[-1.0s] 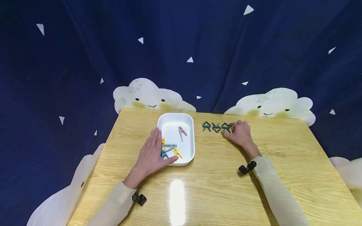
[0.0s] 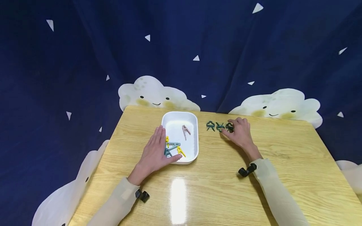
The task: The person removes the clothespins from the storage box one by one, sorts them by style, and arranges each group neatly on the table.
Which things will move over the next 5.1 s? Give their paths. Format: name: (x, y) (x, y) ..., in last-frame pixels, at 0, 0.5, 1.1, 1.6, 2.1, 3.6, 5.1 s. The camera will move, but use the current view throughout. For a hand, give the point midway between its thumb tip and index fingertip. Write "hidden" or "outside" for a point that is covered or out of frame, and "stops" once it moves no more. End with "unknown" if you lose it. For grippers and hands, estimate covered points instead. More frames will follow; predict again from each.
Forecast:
right hand: (226, 126) (212, 127) (190, 130) (176, 146) (179, 147) (182, 142) (179, 145)

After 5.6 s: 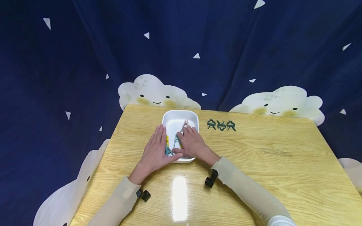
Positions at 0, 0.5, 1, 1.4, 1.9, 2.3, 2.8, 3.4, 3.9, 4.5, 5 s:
light blue clothespin: (177, 140) (177, 140) (178, 140) (181, 138) (187, 134) (195, 131) (204, 129) (211, 133) stops
right hand: (177, 143) (176, 143) (178, 144) (180, 141) (185, 136) (194, 132) (203, 131) (210, 135) (212, 136) (212, 135) (202, 128)

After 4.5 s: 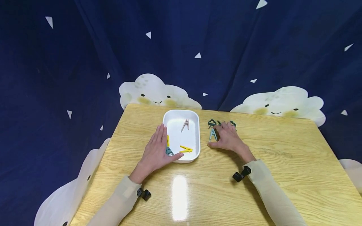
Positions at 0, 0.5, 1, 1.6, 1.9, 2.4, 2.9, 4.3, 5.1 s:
pink clothespin: (186, 125) (186, 125) (185, 127) (182, 128) (180, 128) (178, 131) (178, 132) stops
right hand: (213, 135) (203, 127) (187, 126) (188, 128) (187, 130) (178, 134) (179, 134) (178, 135) (179, 137)

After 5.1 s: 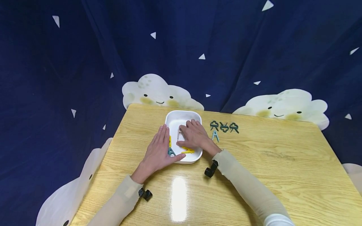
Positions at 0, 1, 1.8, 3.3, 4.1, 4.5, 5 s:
pink clothespin: (180, 135) (183, 135) (184, 134) (214, 131) (226, 136) stops
right hand: (181, 138) (184, 140) (184, 136) (213, 133) (226, 139) stops

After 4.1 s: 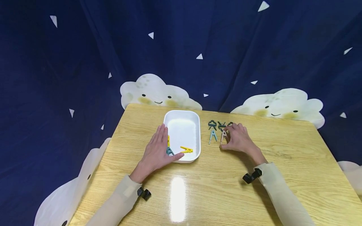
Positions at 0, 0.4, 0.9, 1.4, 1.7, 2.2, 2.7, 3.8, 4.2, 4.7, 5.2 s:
dark teal clothespin: (170, 151) (170, 151) (170, 151) (170, 151) (170, 151) (170, 151) (170, 151) (174, 145) (175, 144) (176, 144) (177, 141)
right hand: (223, 138) (224, 139) (222, 138) (214, 137) (212, 137) (211, 136) (193, 135) (175, 144) (175, 144) (176, 146) (180, 145)

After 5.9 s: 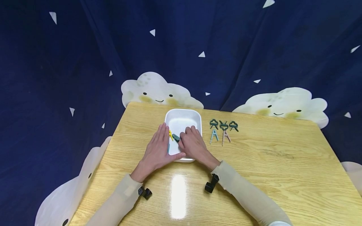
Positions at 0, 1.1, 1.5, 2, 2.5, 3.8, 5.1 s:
dark teal clothespin: (176, 138) (176, 141) (178, 139) (177, 140) (177, 140) (179, 139) (215, 132)
right hand: (184, 140) (181, 141) (177, 143) (179, 147) (176, 143) (179, 144) (215, 134)

